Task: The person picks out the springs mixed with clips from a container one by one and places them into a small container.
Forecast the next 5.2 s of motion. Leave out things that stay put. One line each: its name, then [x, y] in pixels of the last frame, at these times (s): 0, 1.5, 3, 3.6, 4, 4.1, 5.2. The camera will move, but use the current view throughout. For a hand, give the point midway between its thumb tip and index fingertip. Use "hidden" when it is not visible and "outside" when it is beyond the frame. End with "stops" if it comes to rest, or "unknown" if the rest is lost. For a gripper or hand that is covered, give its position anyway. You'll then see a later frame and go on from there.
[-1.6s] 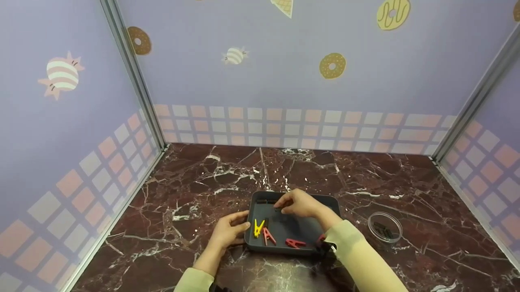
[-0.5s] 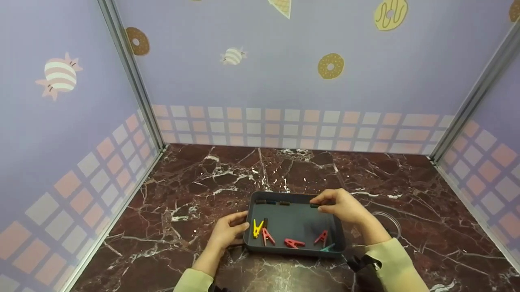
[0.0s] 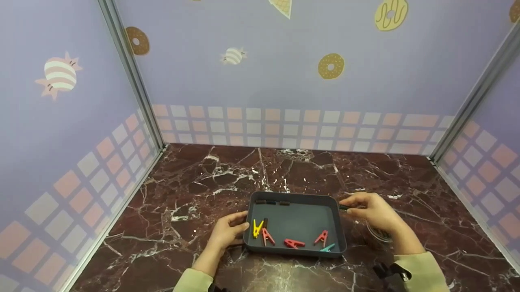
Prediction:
small black spring: [344, 208] [378, 219] hidden hidden hidden hidden hidden
right hand: [340, 204] [374, 215] [342, 208] [319, 205] [301, 205] [297, 205] [265, 214]

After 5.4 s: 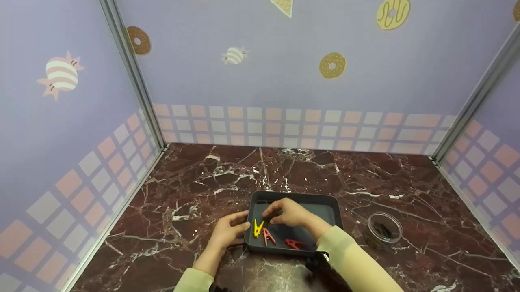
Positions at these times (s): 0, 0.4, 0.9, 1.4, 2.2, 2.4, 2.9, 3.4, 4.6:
small black spring: [266, 223] [266, 223] [265, 225] [265, 223] [282, 215] [287, 215] [312, 214] [343, 213] [382, 219]
right hand: [264, 216] [264, 220] [263, 223] [264, 220] [279, 213] [284, 212] [308, 211] [339, 209] [377, 214]

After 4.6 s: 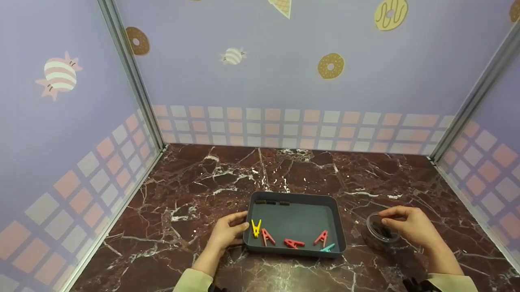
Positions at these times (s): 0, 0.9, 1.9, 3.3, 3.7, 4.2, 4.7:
small black spring: [284, 204] [284, 204] [284, 204] [285, 209] [284, 214] stops
right hand: [376, 214] [355, 203] [306, 193] [283, 207] stops

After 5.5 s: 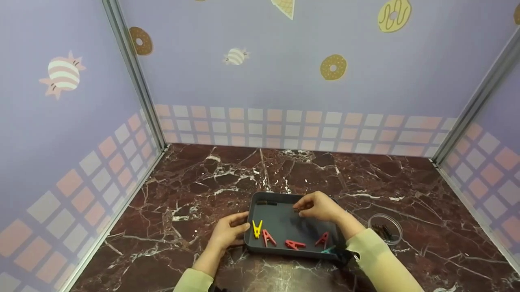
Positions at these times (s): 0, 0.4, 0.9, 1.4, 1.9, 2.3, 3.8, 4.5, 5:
small black spring: [297, 211] [310, 210] [334, 210] [362, 211] [378, 222] [380, 222] hidden hidden hidden
right hand: [294, 208] [307, 207] [330, 207] [357, 209] [375, 218] [376, 217] [344, 202] [308, 195] [287, 191]

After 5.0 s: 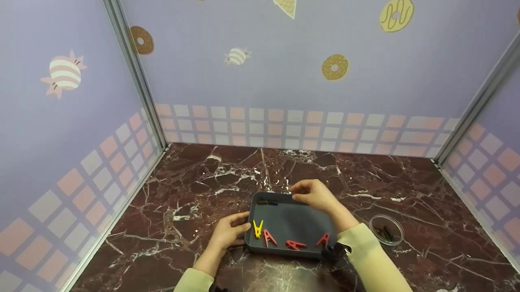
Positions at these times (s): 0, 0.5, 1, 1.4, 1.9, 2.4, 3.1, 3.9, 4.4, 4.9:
small black spring: [273, 204] [273, 204] [272, 203] [271, 207] [269, 215] [270, 215] [272, 215] [283, 206] [296, 204] [318, 204]
right hand: [288, 191] [274, 194] [270, 199] [270, 203] [268, 213] [268, 212] [269, 213] [280, 204] [293, 201] [315, 202]

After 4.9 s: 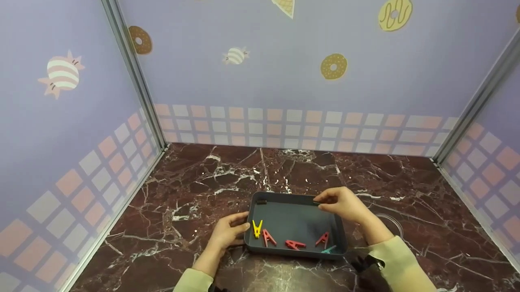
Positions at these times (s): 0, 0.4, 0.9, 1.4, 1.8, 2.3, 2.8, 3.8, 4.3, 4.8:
small black spring: [317, 204] [341, 205] [371, 211] [382, 220] hidden hidden hidden hidden hidden hidden
right hand: [314, 201] [338, 202] [367, 208] [379, 218] [378, 214] [372, 207] [360, 200] [318, 191] [294, 188] [274, 190]

